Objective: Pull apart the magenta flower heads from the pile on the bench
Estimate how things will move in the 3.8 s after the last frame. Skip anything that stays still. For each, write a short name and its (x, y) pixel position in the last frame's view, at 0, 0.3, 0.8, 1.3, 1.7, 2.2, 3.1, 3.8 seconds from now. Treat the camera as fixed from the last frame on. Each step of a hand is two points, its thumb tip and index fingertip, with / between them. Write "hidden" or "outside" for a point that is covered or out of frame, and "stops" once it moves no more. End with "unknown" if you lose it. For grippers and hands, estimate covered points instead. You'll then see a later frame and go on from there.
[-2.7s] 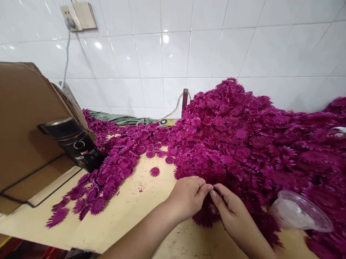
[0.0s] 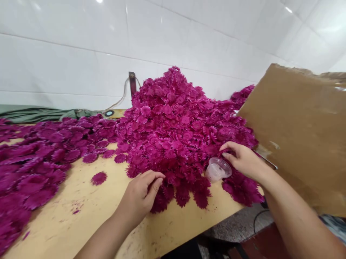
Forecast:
stack of magenta flower heads: (161, 181) (159, 178) (145, 170) (144, 172) (144, 165) (137, 165) (128, 165) (130, 174)
left hand: (158, 182)/(162, 182) (160, 177)/(164, 172) (151, 169)/(155, 163) (143, 164)/(141, 175) (146, 164)/(142, 174) (142, 162)/(139, 168) (135, 159)/(135, 166) (129, 153)/(139, 154)
right hand: (219, 156)/(215, 157) (181, 156)/(182, 163) (150, 161)/(149, 163) (145, 173)/(139, 167) (148, 162)/(149, 165) (168, 127)/(167, 123) (156, 146)/(148, 146) (137, 164)/(130, 167)

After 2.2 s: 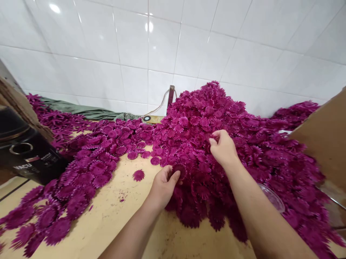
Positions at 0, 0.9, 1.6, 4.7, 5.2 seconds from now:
stack of magenta flower heads: (178, 171) (171, 169) (173, 178) hidden hidden
left hand: (185, 170)/(179, 174) (178, 165)/(175, 171) (173, 159)/(182, 162) unknown
right hand: (207, 140)/(207, 136) (195, 156)/(187, 155) (178, 170)/(173, 171) (232, 161)/(198, 145) (225, 144)/(195, 144)

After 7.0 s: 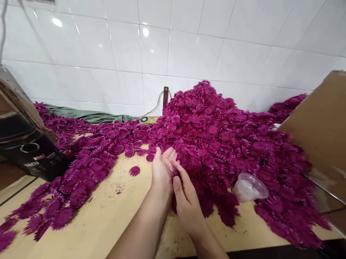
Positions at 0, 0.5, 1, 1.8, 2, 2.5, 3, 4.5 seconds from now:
stack of magenta flower heads: (176, 173) (186, 167) (172, 162) (178, 166) (179, 166) (177, 165) (177, 165) (177, 172)
left hand: (158, 148)/(174, 146) (187, 169)/(188, 156) (176, 163)/(174, 159) (183, 166)/(182, 167) (183, 168)/(180, 172) (181, 166)/(176, 170) (178, 159)/(177, 167) (180, 162)/(175, 175)
right hand: (174, 175)/(171, 160) (198, 151)/(179, 158) (173, 166)/(178, 157) (182, 159)/(178, 160) (193, 148)/(189, 151) (180, 162)/(178, 157) (179, 166)/(173, 160) (178, 175)/(178, 173)

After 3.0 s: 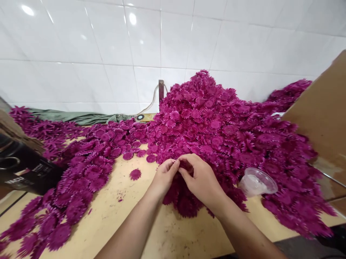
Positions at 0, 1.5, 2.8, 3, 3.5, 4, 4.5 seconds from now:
stack of magenta flower heads: (181, 166) (182, 175) (193, 184) (195, 192) (182, 181) (191, 194) (176, 187)
magenta flower head: hidden hidden hidden (214, 142) (189, 180) hidden hidden
left hand: (182, 161)/(181, 168) (185, 164)/(180, 177) (204, 184)/(194, 191) (202, 190)/(192, 196) (186, 168)/(180, 184) (199, 194)/(193, 200) (177, 179)/(172, 192)
right hand: (183, 167)/(177, 161) (183, 177)/(184, 176) (196, 169)/(194, 172) (211, 146)/(208, 142) (185, 181)/(182, 181) (207, 147)/(203, 146) (178, 185)/(174, 182)

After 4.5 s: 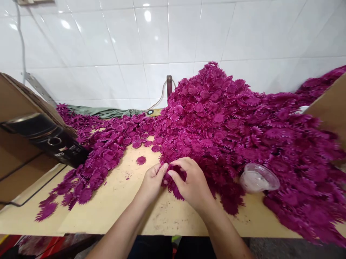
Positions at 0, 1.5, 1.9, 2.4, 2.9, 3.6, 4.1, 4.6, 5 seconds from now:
stack of magenta flower heads: (170, 171) (169, 175) (163, 172) (165, 169) (160, 171) (165, 174) (157, 176) (165, 173) (165, 169)
magenta flower head: hidden (190, 142) (167, 168) hidden hidden hidden hidden hidden hidden
left hand: (171, 164)/(167, 176) (175, 176)/(172, 184) (163, 162)/(162, 176) (170, 171)/(168, 179) (165, 169)/(161, 179) (166, 173)/(163, 183) (161, 175)/(160, 183) (164, 165)/(163, 177) (169, 168)/(166, 176)
right hand: (172, 170)/(170, 167) (194, 142)/(192, 143) (168, 165)/(167, 163) (180, 149)/(179, 153) (173, 158)/(171, 156) (171, 159)/(172, 163) (201, 134)/(205, 129) (166, 170)/(163, 170) (172, 156)/(172, 159)

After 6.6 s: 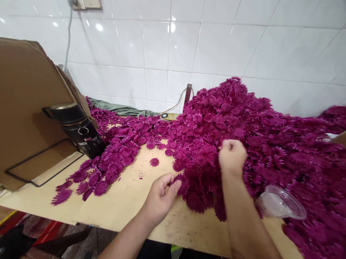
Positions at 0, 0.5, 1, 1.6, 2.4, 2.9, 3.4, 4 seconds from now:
stack of magenta flower heads: (181, 184) (180, 176) (184, 175) (175, 171) (178, 179) (181, 174) (184, 178) (183, 180)
magenta flower head: hidden hidden hidden (233, 138) (181, 178) hidden hidden hidden
left hand: (182, 176)/(171, 188) (183, 171)/(177, 182) (188, 176)/(181, 185) (181, 178)/(179, 180) (180, 166)/(179, 181) (184, 176)/(179, 188) (187, 174)/(184, 182) (185, 174)/(179, 186)
right hand: (222, 143)/(221, 145) (183, 175)/(182, 173) (194, 163)/(193, 164) (235, 143)/(236, 136) (180, 179)/(178, 179) (210, 146)/(209, 148) (196, 167)/(192, 168) (187, 176)/(186, 179)

